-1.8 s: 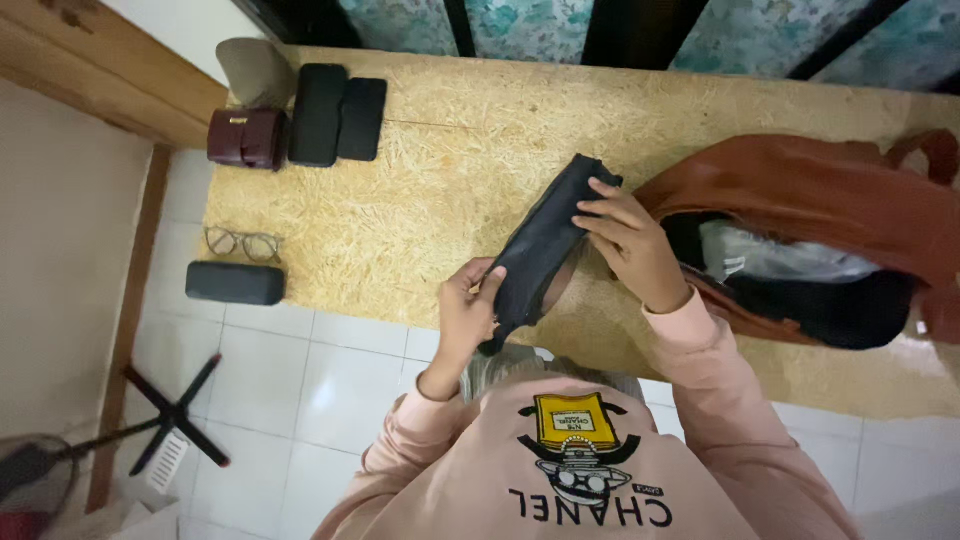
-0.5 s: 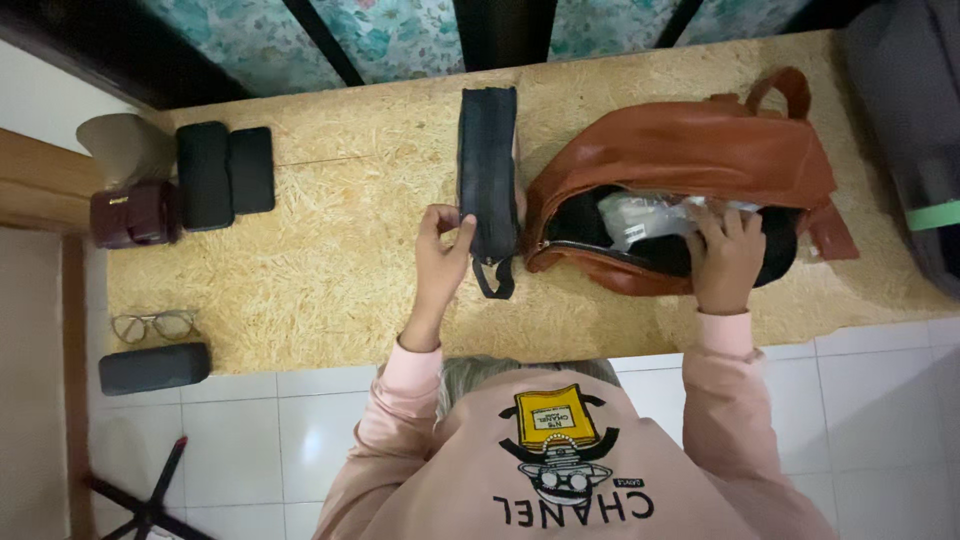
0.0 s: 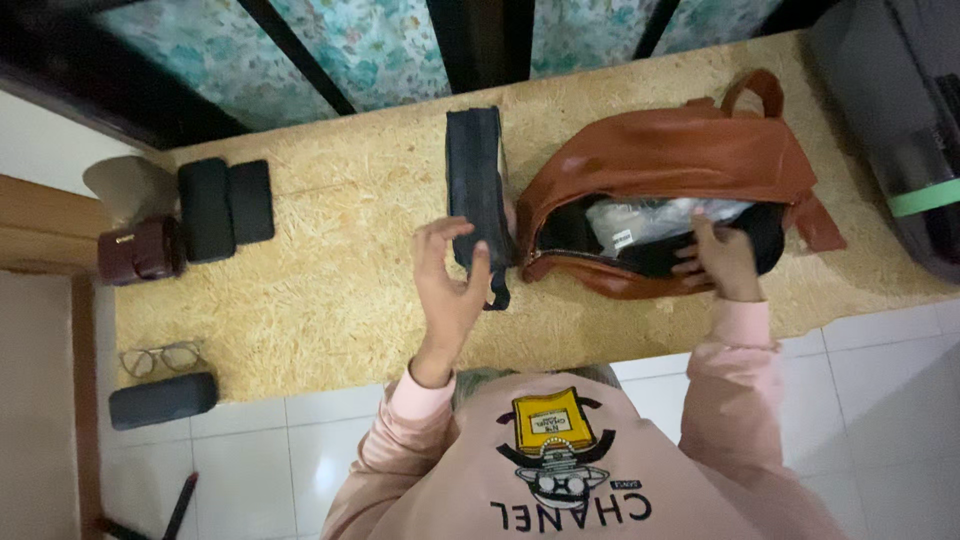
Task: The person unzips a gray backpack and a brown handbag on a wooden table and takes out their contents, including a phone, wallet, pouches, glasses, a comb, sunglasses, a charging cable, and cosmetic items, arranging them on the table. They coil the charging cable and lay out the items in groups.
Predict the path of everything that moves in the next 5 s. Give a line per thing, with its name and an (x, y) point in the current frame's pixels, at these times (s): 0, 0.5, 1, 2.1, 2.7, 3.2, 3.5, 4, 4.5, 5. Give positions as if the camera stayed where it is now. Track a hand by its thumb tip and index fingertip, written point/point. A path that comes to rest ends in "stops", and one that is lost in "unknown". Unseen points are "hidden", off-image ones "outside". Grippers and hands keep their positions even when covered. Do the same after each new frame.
translucent plastic zip bag: (660, 222) (712, 225) (580, 240) (446, 334) (471, 322) (466, 316) (458, 313) (452, 320) (446, 315) (454, 313)
left hand: (477, 245)/(467, 231) (507, 258)/(502, 246) (573, 289)/(554, 255) (407, 274)/(418, 272) (421, 262)/(425, 259) (411, 258)/(412, 263) (400, 268)/(405, 272) (451, 286)/(417, 285) (420, 341)/(408, 322) (426, 322)/(415, 317)
right hand: (695, 211)/(687, 240) (755, 210)/(750, 213) (599, 257)/(588, 262) (417, 303)/(423, 291) (448, 273)/(449, 275) (453, 286)/(461, 281) (548, 326)/(551, 316) (481, 318)/(475, 305) (497, 291)/(483, 279) (487, 304)/(484, 285)

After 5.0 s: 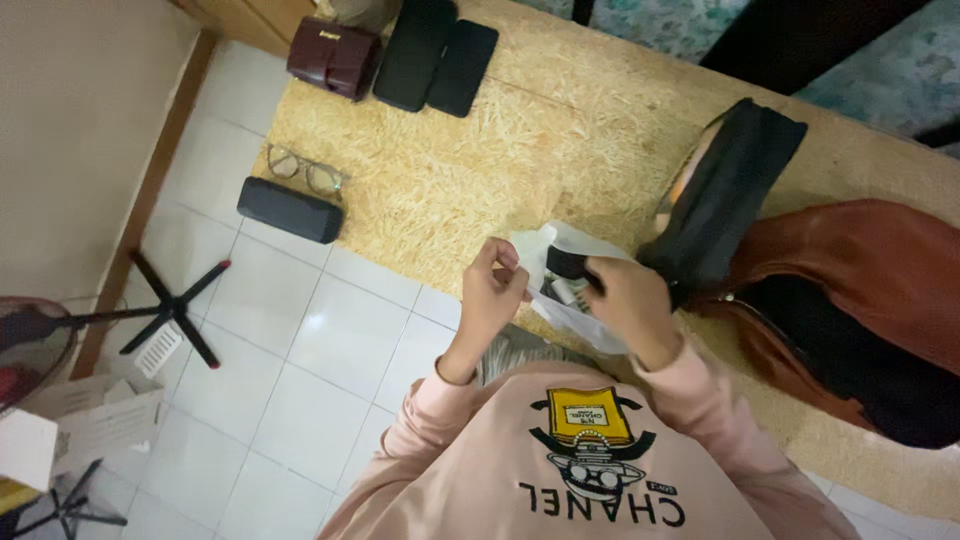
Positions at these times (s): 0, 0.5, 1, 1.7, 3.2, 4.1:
translucent plastic zip bag: (567, 288) (589, 295) (577, 295) (626, 316) (572, 272) (572, 281)
black sunglasses: (571, 267) (588, 282) (478, 229) (336, 156) (308, 138) (308, 138)
mint green comb: hidden hidden (523, 240) (587, 268) hidden (525, 265)
white charger with gray cable: (564, 293) (590, 303) hidden hidden hidden hidden
left hand: (523, 272)/(516, 262) (550, 247)/(539, 251) (449, 202)/(443, 184) (316, 135)/(317, 130) (504, 230)/(508, 226) (498, 249)/(498, 247)
right hand: (584, 289)/(591, 270) (604, 302)/(606, 283) (567, 262)/(567, 237) (625, 315)/(626, 303) (543, 256)/(548, 244) (549, 285)/(545, 279)

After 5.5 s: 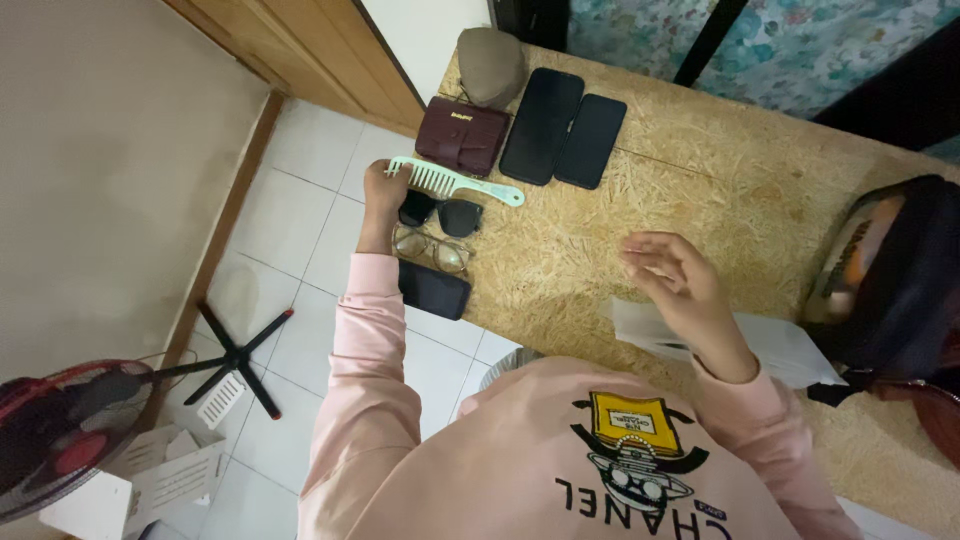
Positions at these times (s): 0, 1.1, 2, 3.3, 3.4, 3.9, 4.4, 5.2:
translucent plastic zip bag: (735, 345) (690, 343) (687, 338) (678, 331) stops
white charger with gray cable: hidden (687, 348) (708, 325) (684, 266) (663, 246) (702, 326) (776, 278) (878, 311)
left hand: (414, 151)/(407, 152) (462, 228)/(460, 195) (632, 353)/(661, 319) (667, 282)/(660, 270) (652, 245)/(647, 239) (675, 329)/(673, 311) (658, 252)/(668, 270) (548, 188)/(561, 223)
right hand: (632, 271)/(632, 244) (727, 372)/(713, 327) (721, 339)/(746, 324) (686, 334)/(710, 326) (709, 330)/(716, 329) (776, 350)/(815, 310) (802, 301)/(808, 248) (881, 316)/(850, 283)

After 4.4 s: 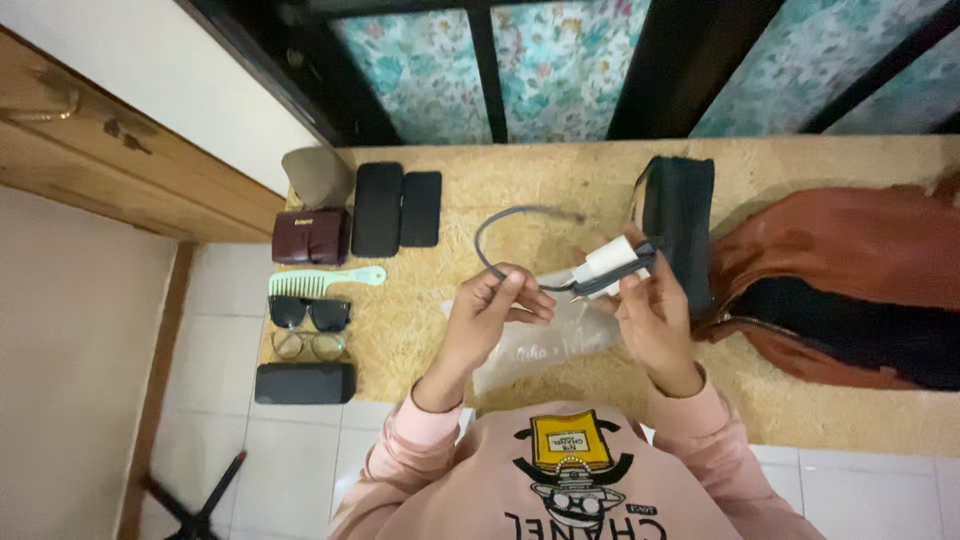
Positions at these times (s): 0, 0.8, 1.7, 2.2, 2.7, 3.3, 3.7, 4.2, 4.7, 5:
white charger with gray cable: (610, 262) (672, 262) (656, 298) (585, 283) (539, 216) (544, 224) (518, 215) (565, 284) (544, 248) (537, 243)
left hand: (514, 273)/(531, 285) (361, 252)/(393, 276) (550, 252)/(544, 290) (580, 294)/(572, 280) (513, 215)/(529, 214) (534, 223)/(538, 209) (515, 219)/(515, 199) (550, 302)/(557, 261) (536, 265)/(530, 220) (530, 260)/(530, 224)
right hand: (633, 274)/(626, 230) (703, 265)/(677, 246) (693, 295)/(672, 264) (614, 280)/(612, 251) (617, 297)/(633, 236) (561, 312)/(562, 297) (581, 329)/(585, 316) (592, 262)/(610, 245) (549, 285)/(537, 287) (569, 325)/(557, 317)

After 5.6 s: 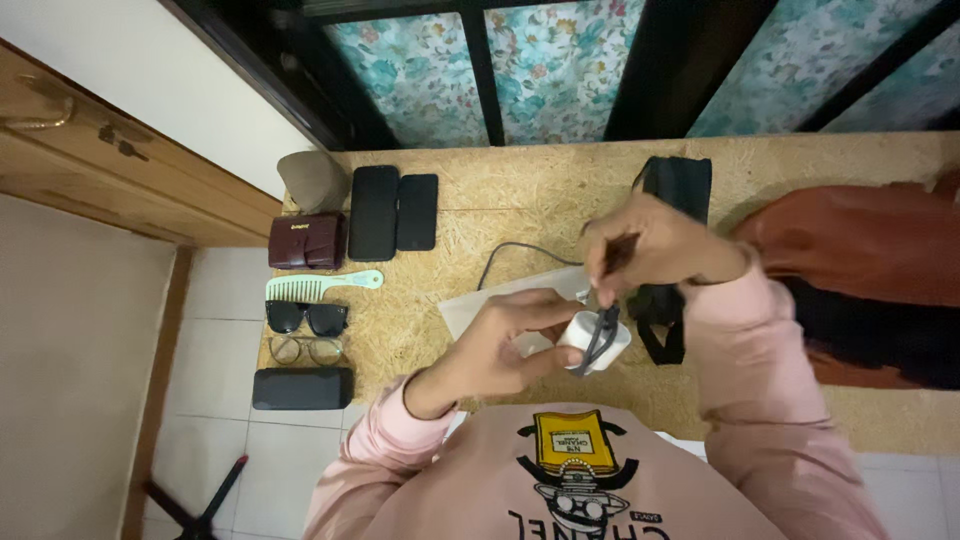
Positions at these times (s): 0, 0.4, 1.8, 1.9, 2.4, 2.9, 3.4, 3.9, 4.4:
white charger with gray cable: (595, 339) (534, 235) (561, 245) (536, 219) (575, 282) (597, 335) (518, 228) (543, 252) (560, 271)
left hand: (574, 359)/(586, 317) (530, 256)/(521, 218) (547, 269)/(545, 226) (528, 241)/(518, 202) (565, 296)/(574, 260) (564, 350)/(582, 315) (515, 246)/(510, 220) (529, 265)/(533, 241) (545, 288)/(551, 255)
right hand: (605, 303)/(604, 285) (563, 295)/(551, 298) (573, 251)/(567, 235) (550, 281)/(541, 272) (595, 278)/(587, 260) (617, 298)/(577, 317) (556, 314)/(551, 269) (627, 345)/(573, 316) (612, 297)/(604, 274)

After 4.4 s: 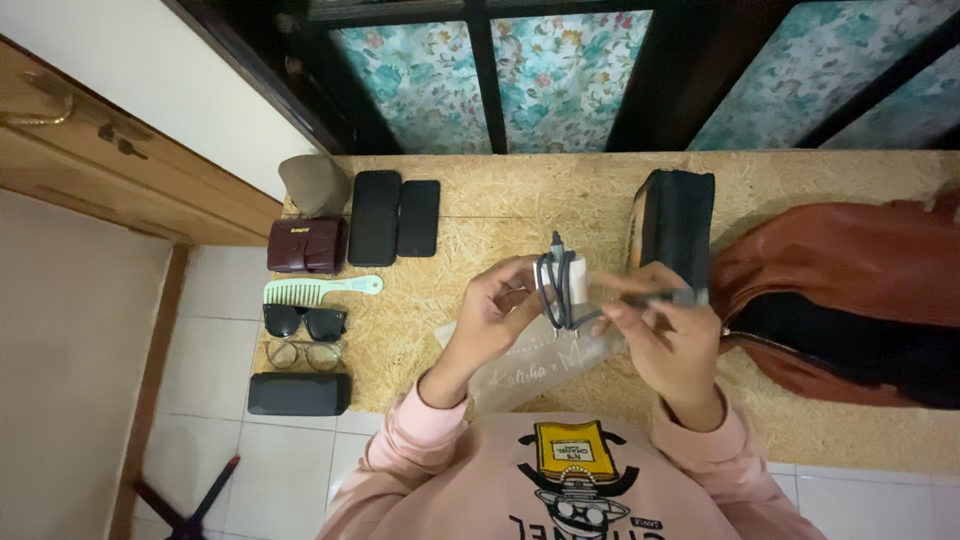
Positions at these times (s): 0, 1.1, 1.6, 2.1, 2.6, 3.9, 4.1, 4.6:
left hand: (545, 297)/(552, 265) (536, 288)/(543, 264) (548, 291)/(552, 266) (559, 309)/(555, 268) (555, 311)/(559, 263) (554, 294)/(526, 272) (556, 293)/(522, 279) (560, 290)/(537, 267)
right hand: (613, 310)/(605, 286) (604, 303)/(610, 270) (579, 313)/(580, 301) (582, 311)/(588, 297) (582, 313)/(592, 295) (562, 311)/(579, 278) (573, 301)/(584, 276) (572, 289)/(577, 276)

